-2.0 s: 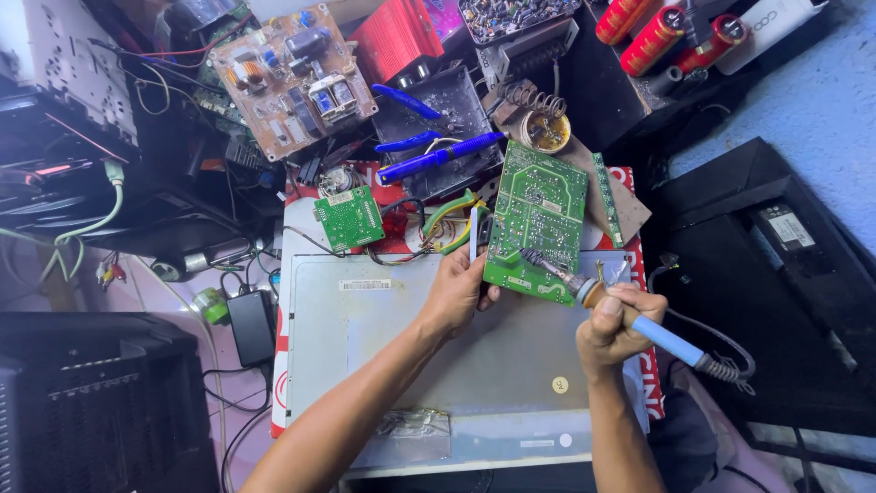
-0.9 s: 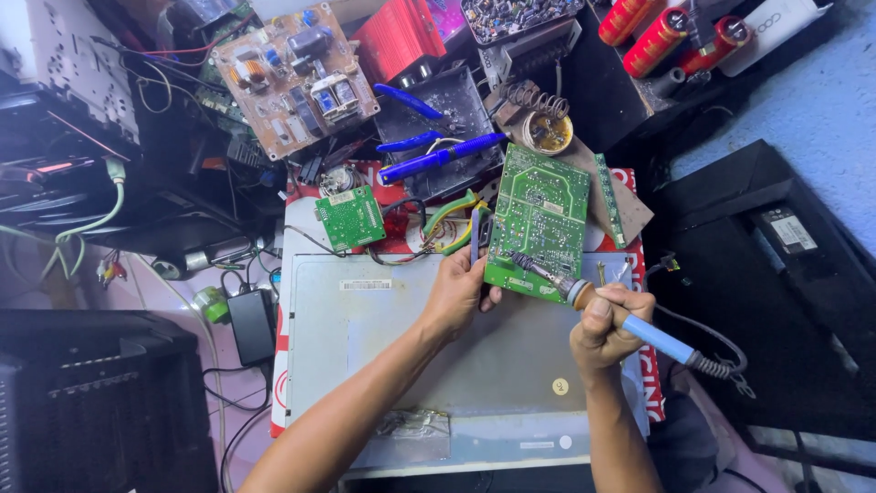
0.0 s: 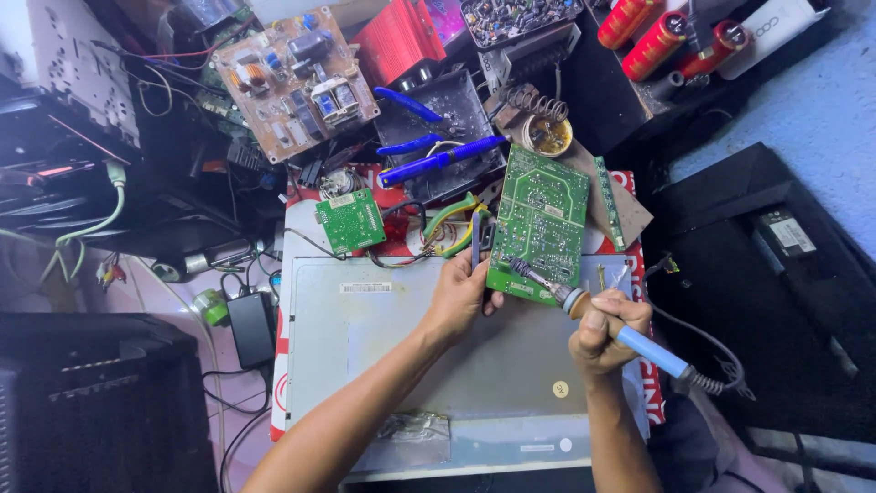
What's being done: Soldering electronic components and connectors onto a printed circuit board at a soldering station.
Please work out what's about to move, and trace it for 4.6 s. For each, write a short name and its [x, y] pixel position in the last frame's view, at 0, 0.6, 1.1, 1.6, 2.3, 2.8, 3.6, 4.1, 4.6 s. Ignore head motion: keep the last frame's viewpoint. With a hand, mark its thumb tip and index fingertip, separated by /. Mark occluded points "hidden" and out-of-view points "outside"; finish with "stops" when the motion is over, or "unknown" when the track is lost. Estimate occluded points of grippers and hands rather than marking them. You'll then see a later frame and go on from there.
blue-handled soldering iron: [598, 316] [597, 318] [598, 315] [609, 310] [613, 307] [601, 298] [604, 300] [599, 305] [609, 301]
right hand: [598, 312]/[598, 311] [596, 314]/[598, 311] [599, 310]/[600, 307] [617, 305]/[609, 301] [613, 300]/[616, 290] [598, 292]/[600, 283] [602, 293]/[603, 283] [596, 300]/[590, 296] [613, 298]/[607, 293]

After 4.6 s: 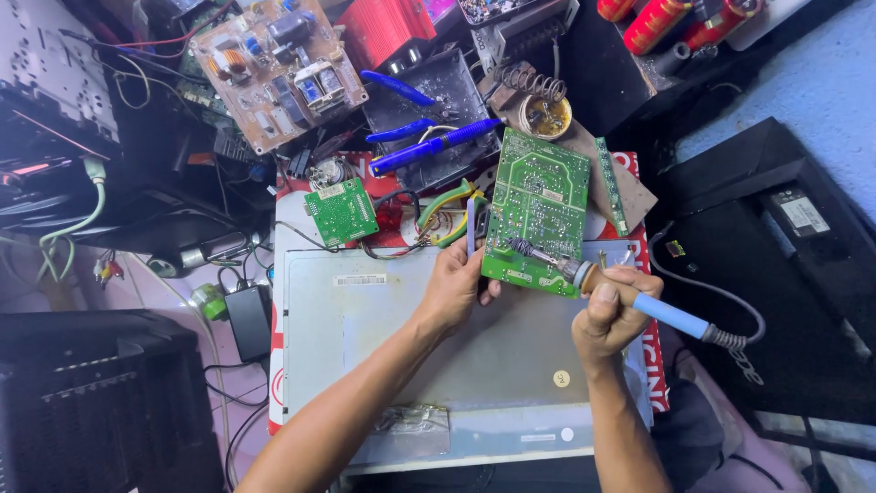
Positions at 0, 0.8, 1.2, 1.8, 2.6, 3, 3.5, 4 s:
blue-handled soldering iron: [609, 288] [606, 281] [608, 270] [575, 299] [605, 281] stops
right hand: [613, 285]/[607, 279] [610, 280]/[604, 269] [614, 268]/[602, 260] [568, 296]/[573, 285] [610, 279]/[599, 270] [613, 273]/[604, 264] stops

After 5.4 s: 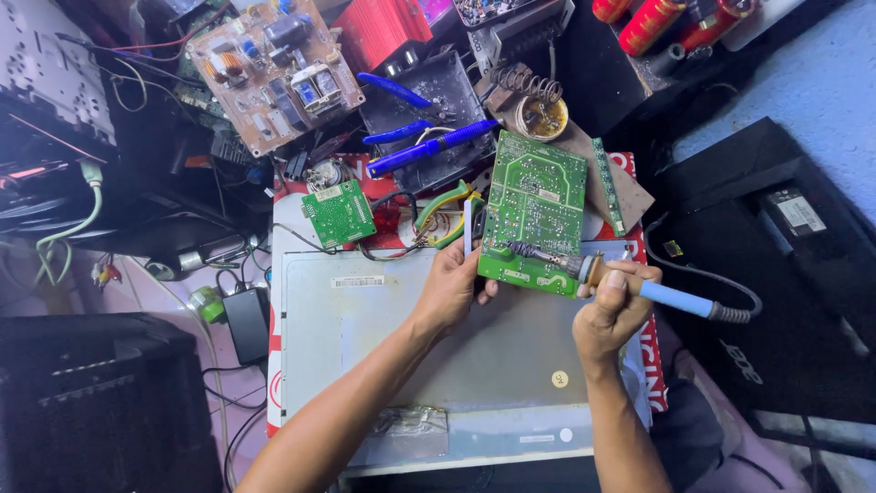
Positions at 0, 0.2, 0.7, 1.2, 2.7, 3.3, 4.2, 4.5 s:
blue-handled soldering iron: [613, 278] [612, 279] [607, 282] [609, 281] [605, 296] [572, 315] [602, 283] [582, 269]
right hand: [618, 274]/[606, 267] [618, 274]/[608, 267] [610, 274]/[601, 267] [610, 275]/[602, 270] [610, 290]/[604, 275] [558, 313]/[574, 300] [597, 289]/[616, 272] [540, 283]/[564, 269]

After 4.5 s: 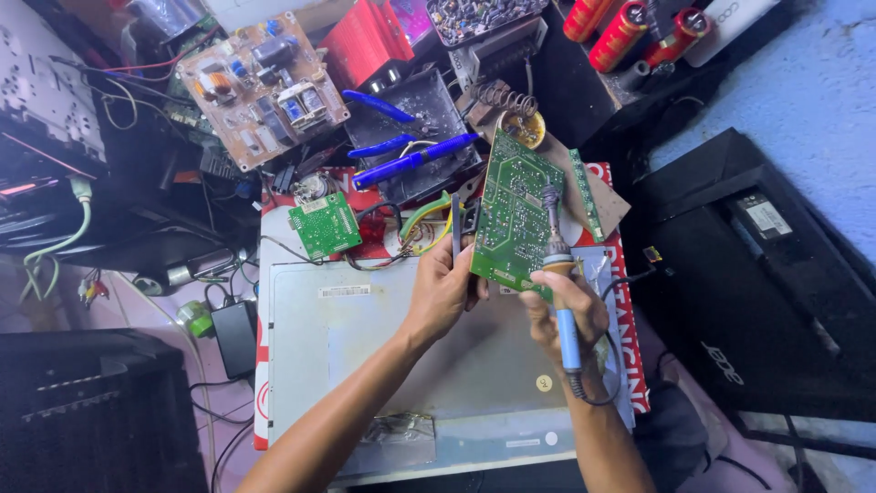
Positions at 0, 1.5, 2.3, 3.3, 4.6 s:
green and yellow circuit board: [520, 214] [603, 199] [597, 198] [611, 201] [604, 200]
blue-handled soldering iron: [560, 274] [651, 278] [642, 277] [679, 273] [657, 276]
metal tweezers: [456, 226] [579, 227] [571, 224] [596, 242] [582, 231]
left hand: [476, 240]/[487, 251] [587, 247]/[584, 244] [576, 240]/[581, 238] [588, 260]/[599, 254] [577, 251]/[586, 241]
right hand: [520, 288]/[542, 274] [578, 279]/[640, 285] [579, 275]/[629, 285] [616, 261]/[676, 273] [593, 269]/[648, 277]

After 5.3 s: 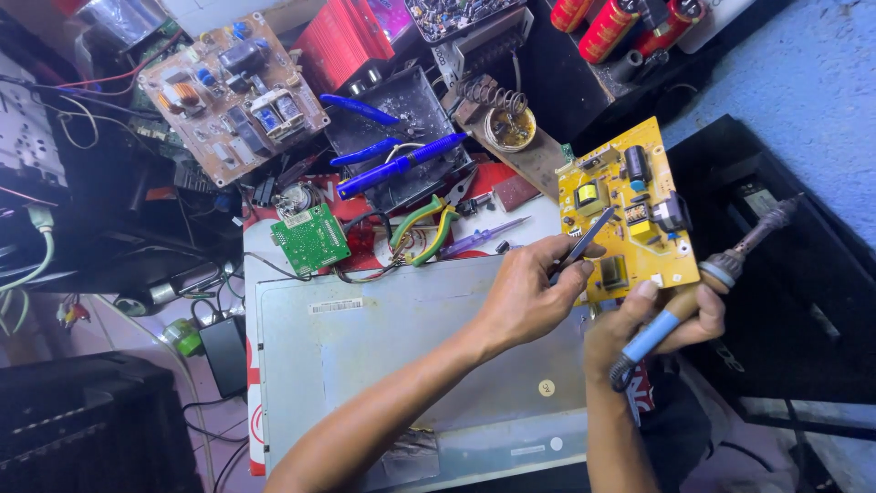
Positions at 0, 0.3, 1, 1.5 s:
green and yellow circuit board: [624, 215] [625, 213] [613, 212] [645, 209]
blue-handled soldering iron: [706, 283] [709, 282] [686, 286] [755, 297]
metal tweezers: [584, 242] [585, 243] [549, 228] [546, 218]
left hand: [585, 265]/[601, 255] [586, 264]/[602, 252] [569, 243]/[568, 228] [559, 233]/[563, 226]
right hand: [651, 288]/[691, 294] [656, 288]/[693, 294] [641, 280]/[681, 289] [698, 289]/[732, 303]

